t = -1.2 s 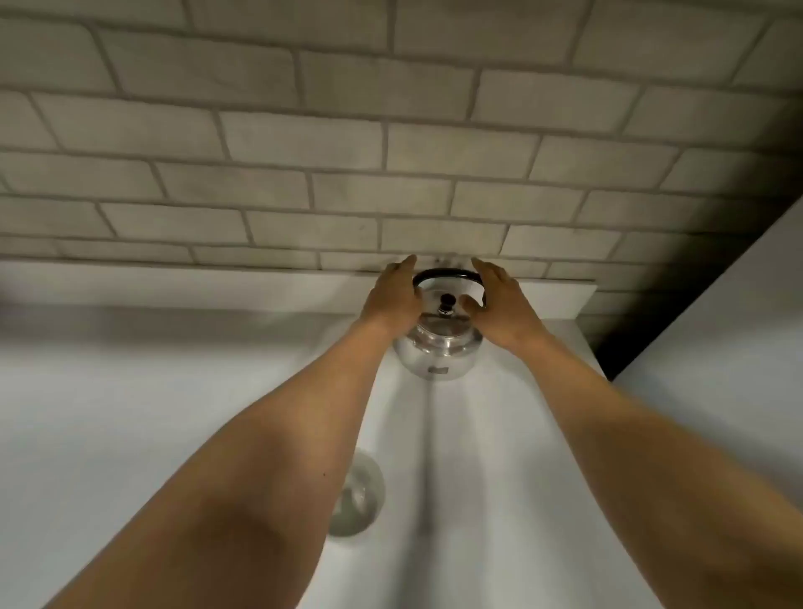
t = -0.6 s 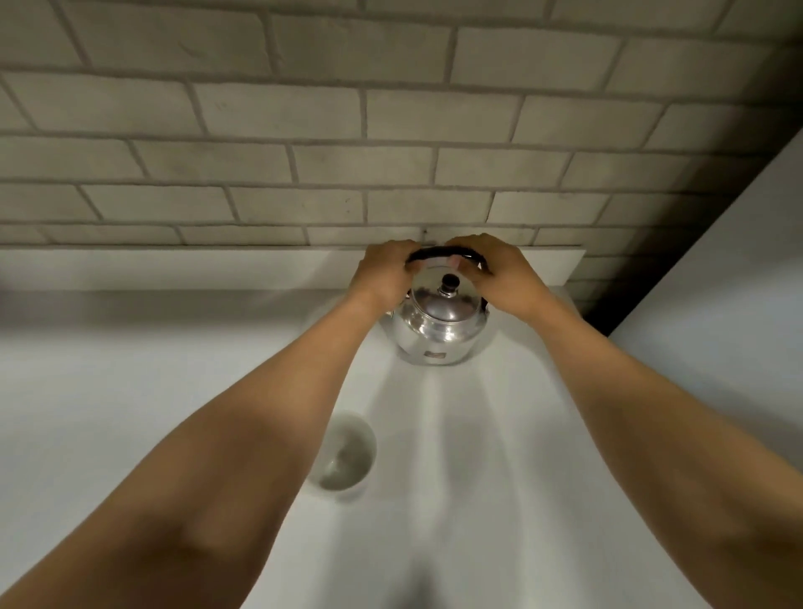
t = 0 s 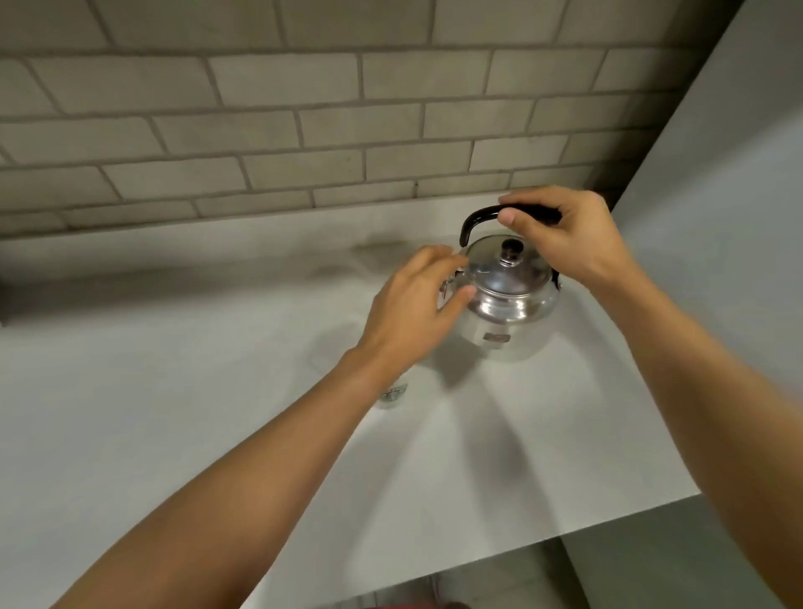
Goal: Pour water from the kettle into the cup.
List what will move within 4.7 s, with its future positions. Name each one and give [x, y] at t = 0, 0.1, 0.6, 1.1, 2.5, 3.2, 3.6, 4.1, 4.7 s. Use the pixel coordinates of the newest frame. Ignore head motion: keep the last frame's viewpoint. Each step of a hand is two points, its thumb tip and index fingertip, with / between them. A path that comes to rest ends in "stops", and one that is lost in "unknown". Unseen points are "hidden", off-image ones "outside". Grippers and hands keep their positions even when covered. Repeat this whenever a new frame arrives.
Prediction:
silver kettle with black handle: [506, 290] [511, 298] [527, 342] [518, 335] [526, 301] [525, 298] [524, 296] [523, 290] [519, 287]
left hand: [470, 286]/[465, 257] [486, 307]/[481, 267] [517, 365]/[511, 323] [508, 357]/[499, 315] [500, 334]/[492, 295] [498, 331]/[490, 292] [496, 329]/[486, 290] [495, 326]/[485, 288] [491, 324]/[478, 288]
right hand: [504, 211]/[503, 196] [508, 216]/[508, 202] [502, 268]/[497, 250] [460, 274]/[457, 258] [426, 280]/[424, 262] [418, 280]/[420, 261] [412, 284]/[414, 267] [404, 284]/[407, 266] [398, 280]/[401, 262]

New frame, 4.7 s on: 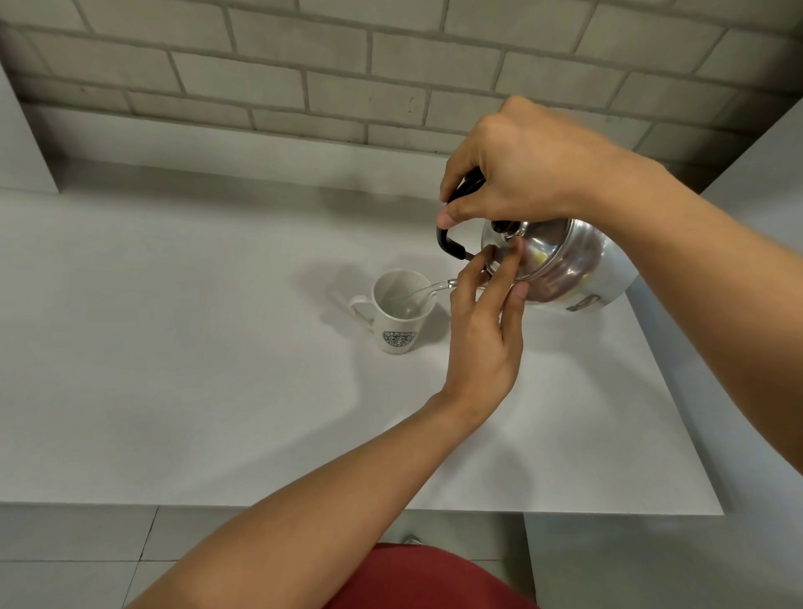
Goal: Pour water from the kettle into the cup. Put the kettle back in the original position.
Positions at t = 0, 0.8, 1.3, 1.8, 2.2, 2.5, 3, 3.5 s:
silver kettle with black handle: [556, 254] [548, 252] [541, 253] [535, 298] [546, 317] [530, 265] [482, 204] [473, 204]
left hand: [517, 286]/[513, 246] [511, 285]/[508, 245] [504, 286]/[500, 247] [507, 310]/[518, 280] [519, 257]/[511, 217] [519, 196]/[524, 185] [466, 152]/[472, 142] [453, 161]/[461, 153]
right hand: [434, 214]/[442, 198] [420, 218]/[431, 201] [415, 221]/[425, 202] [500, 214]/[507, 199] [560, 228]/[570, 220] [567, 188]/[569, 169] [533, 166]/[528, 150] [516, 169]/[510, 155]

